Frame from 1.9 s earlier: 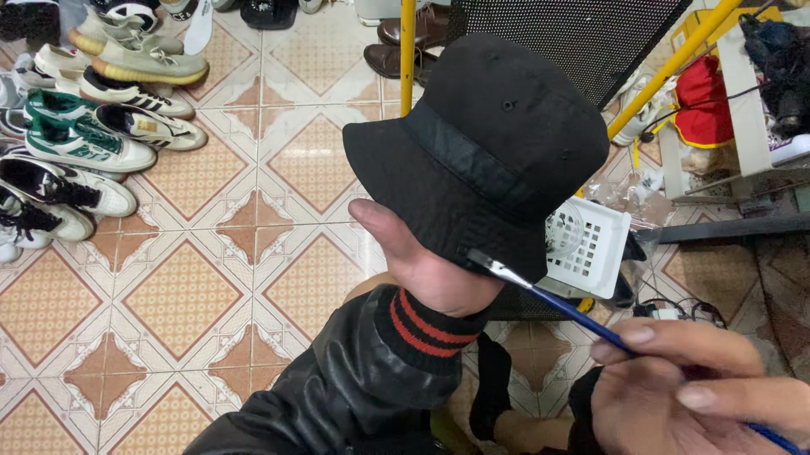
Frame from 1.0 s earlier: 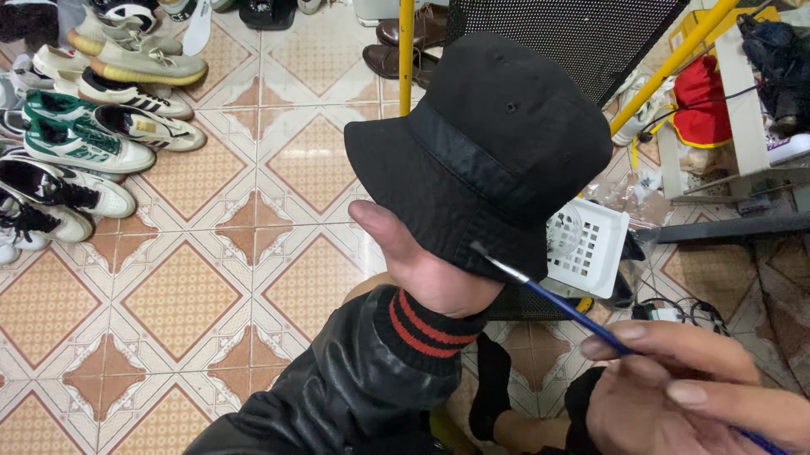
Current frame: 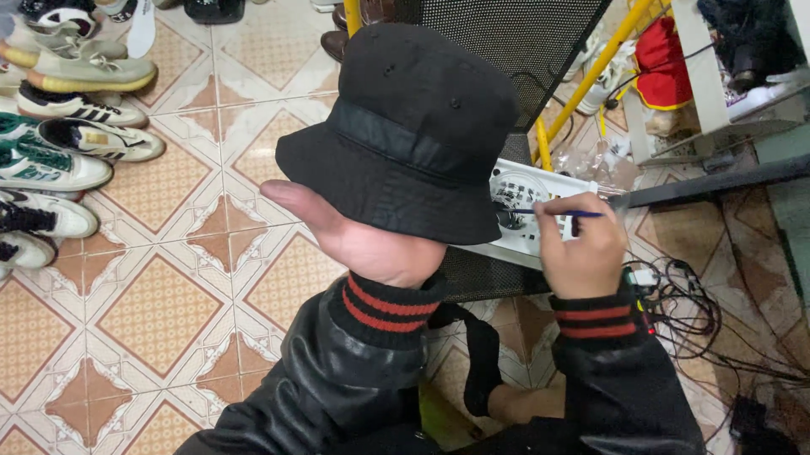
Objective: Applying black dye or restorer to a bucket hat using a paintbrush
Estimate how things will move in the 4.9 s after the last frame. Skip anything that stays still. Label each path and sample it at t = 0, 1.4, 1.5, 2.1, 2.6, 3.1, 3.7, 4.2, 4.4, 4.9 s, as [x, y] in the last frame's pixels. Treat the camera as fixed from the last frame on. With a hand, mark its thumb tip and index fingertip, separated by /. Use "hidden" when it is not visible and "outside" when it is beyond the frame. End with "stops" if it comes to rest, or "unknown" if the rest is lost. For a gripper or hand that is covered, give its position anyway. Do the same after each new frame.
black bucket hat: [405, 133] [455, 146] [456, 145] [455, 145] [455, 144] [454, 142] [456, 143] [442, 138] [400, 133] [374, 138]
blue-handled paintbrush: [557, 212] [617, 302] [614, 301] [609, 304] [610, 304] [616, 308] [600, 312] [672, 296] [712, 222] [545, 214]
left hand: [274, 185]/[357, 72] [316, 192]/[406, 90] [317, 191]/[409, 90] [318, 192]/[410, 88] [317, 193]/[410, 91] [317, 192]/[412, 89] [317, 194]/[400, 98] [304, 190]/[388, 89] [261, 181]/[336, 80] [254, 180]/[327, 78]
right hand: [542, 206]/[547, 214] [644, 283]/[684, 336] [630, 283]/[672, 334] [616, 296]/[660, 339] [618, 289]/[663, 337] [640, 280]/[620, 311] [626, 293]/[643, 322] [661, 294]/[722, 318] [760, 227]/[737, 227] [537, 212]/[536, 215]

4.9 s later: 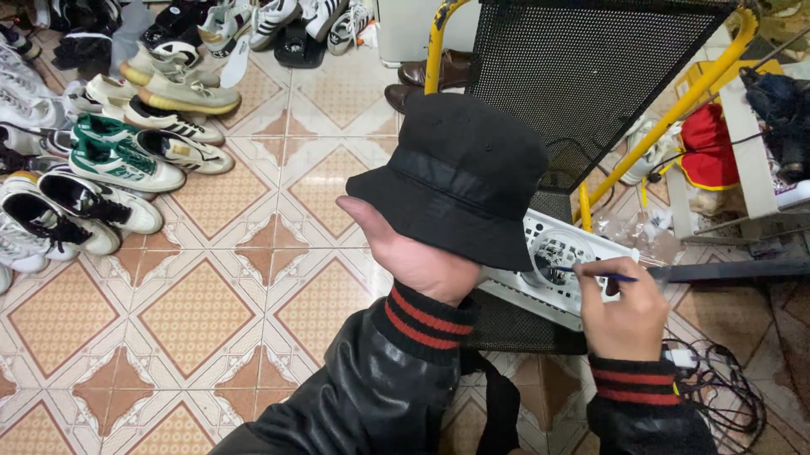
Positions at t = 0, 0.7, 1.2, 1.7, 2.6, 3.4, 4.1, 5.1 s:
black bucket hat: [453, 181] [459, 182] [474, 183] [503, 187] [506, 186] [506, 186] [511, 185] [486, 185]
blue-handled paintbrush: [592, 272] [605, 272] [734, 313] [641, 337] [656, 349] [658, 355] [653, 360] [760, 301]
left hand: [347, 202]/[422, 128] [353, 200]/[424, 130] [371, 203]/[442, 130] [390, 215]/[473, 137] [392, 216]/[461, 143] [393, 212]/[472, 138] [395, 214]/[464, 140] [370, 208]/[458, 124]
right hand: [585, 269]/[583, 272] [591, 264]/[599, 272] [750, 310]/[748, 325] [654, 330]/[695, 356] [666, 333]/[713, 364] [675, 338]/[724, 375] [667, 350]/[711, 380] [807, 306]/[791, 316]

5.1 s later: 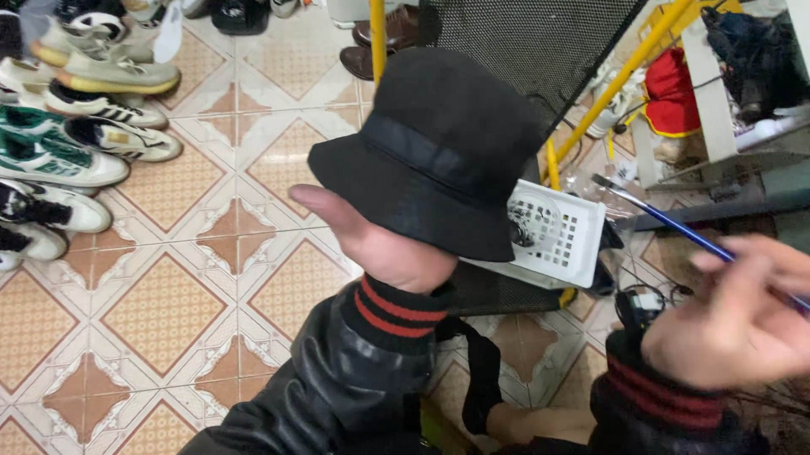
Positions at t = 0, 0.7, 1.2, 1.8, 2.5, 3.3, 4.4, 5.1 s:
black bucket hat: [434, 153] [420, 150] [432, 151] [471, 165] [471, 166] [477, 167] [480, 165] [428, 145]
blue-handled paintbrush: [715, 249] [553, 233] [696, 249] [613, 311] [613, 318] [624, 324] [618, 324] [564, 230]
left hand: [304, 190]/[399, 87] [299, 188]/[379, 90] [319, 187]/[393, 101] [360, 207]/[441, 130] [363, 209]/[453, 130] [366, 207]/[433, 124] [369, 210]/[446, 135] [313, 183]/[382, 94]
right hand: [760, 250]/[744, 261] [546, 224]/[550, 229] [763, 262]/[741, 254] [638, 304]/[679, 341] [643, 302]/[669, 359] [651, 298]/[627, 332] [641, 310]/[634, 336] [559, 226]/[556, 229]

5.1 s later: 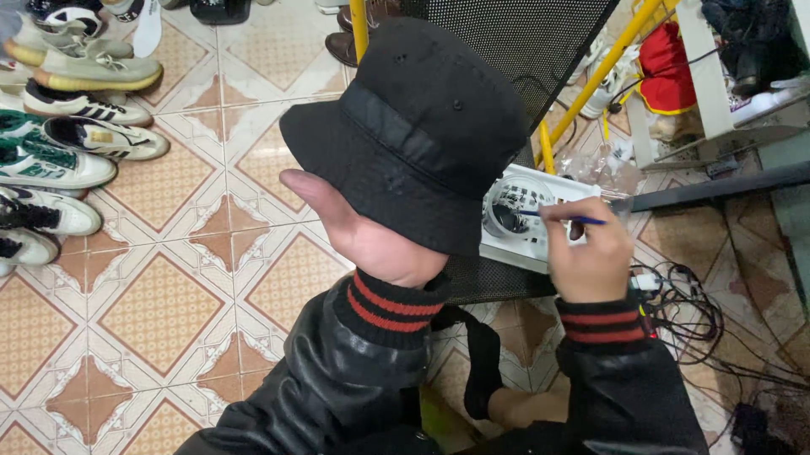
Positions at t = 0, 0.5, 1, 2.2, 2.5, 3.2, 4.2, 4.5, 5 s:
black bucket hat: [411, 134] [411, 138] [446, 142] [457, 142] [460, 143] [460, 142] [457, 142] [440, 144] [411, 144]
blue-handled paintbrush: [557, 216] [627, 219] [630, 284] [605, 296] [601, 299] [600, 305] [600, 310] [725, 265] [561, 219]
left hand: [291, 179]/[361, 81] [301, 170]/[370, 74] [342, 184]/[413, 99] [348, 192]/[426, 114] [350, 189]/[438, 117] [349, 191]/[419, 114] [341, 195]/[422, 118] [313, 182]/[389, 91] [288, 184]/[362, 90]
right hand: [552, 212]/[548, 215] [622, 199]/[651, 214] [660, 273]/[700, 312] [627, 282]/[669, 308] [613, 281]/[656, 317] [617, 281]/[665, 316] [620, 298]/[666, 337] [754, 287]/[732, 283] [549, 211]/[556, 221]

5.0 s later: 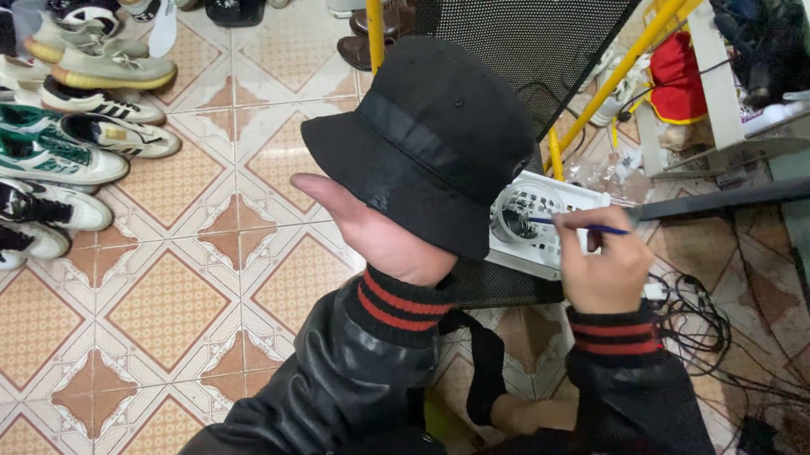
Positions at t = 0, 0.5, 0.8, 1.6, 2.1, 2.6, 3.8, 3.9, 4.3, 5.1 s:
black bucket hat: [425, 145] [432, 142] [435, 146] [475, 158] [475, 156] [476, 155] [483, 155] [482, 155] [429, 137] [434, 143]
blue-handled paintbrush: [572, 224] [565, 223] [599, 221] [616, 297] [627, 310] [623, 312] [630, 317] [629, 315] [727, 247] [646, 230]
left hand: [303, 182]/[379, 91] [307, 176]/[372, 100] [312, 173]/[392, 85] [358, 190]/[416, 114] [356, 189]/[421, 108] [358, 190]/[425, 107] [358, 188]/[426, 108] [359, 190]/[432, 108] [307, 177]/[376, 87] [311, 169]/[398, 75]
right hand: [560, 215]/[566, 225] [558, 216]/[562, 227] [592, 210]/[608, 217] [635, 281]/[673, 330] [636, 285]/[676, 331] [627, 296]/[675, 344] [652, 282]/[626, 317] [648, 306]/[670, 340] [772, 234]/[749, 255] [641, 208]/[671, 225]

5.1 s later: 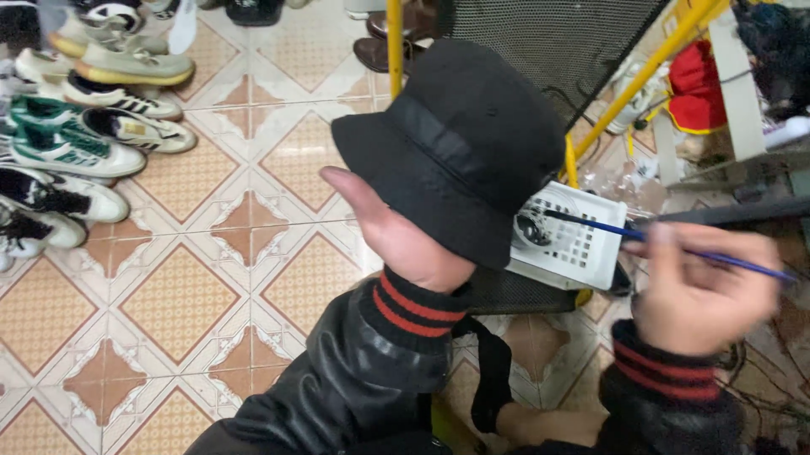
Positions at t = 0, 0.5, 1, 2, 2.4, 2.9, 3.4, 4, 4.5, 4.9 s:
black bucket hat: [453, 149] [487, 161] [488, 160] [490, 159] [493, 158] [497, 161] [488, 157] [456, 149] stops
blue-handled paintbrush: [664, 243] [659, 312] [651, 314] [645, 314] [653, 319] [658, 327] [658, 325] [581, 233] [584, 234] [709, 250]
left hand: [331, 172]/[419, 81] [364, 185]/[453, 103] [367, 188]/[440, 108] [367, 191]/[445, 111] [367, 190]/[440, 111] [371, 189]/[450, 111] [361, 188]/[437, 105] [336, 180]/[409, 91] [339, 174]/[419, 85] [345, 181]/[408, 98]
right hand: [659, 220]/[690, 239] [685, 299]/[723, 342] [681, 302]/[716, 349] [671, 300]/[708, 349] [680, 293]/[718, 344] [677, 302]/[714, 345] [658, 286]/[706, 352] [570, 226]/[575, 235] [573, 226]/[578, 236] [762, 250]/[739, 250]

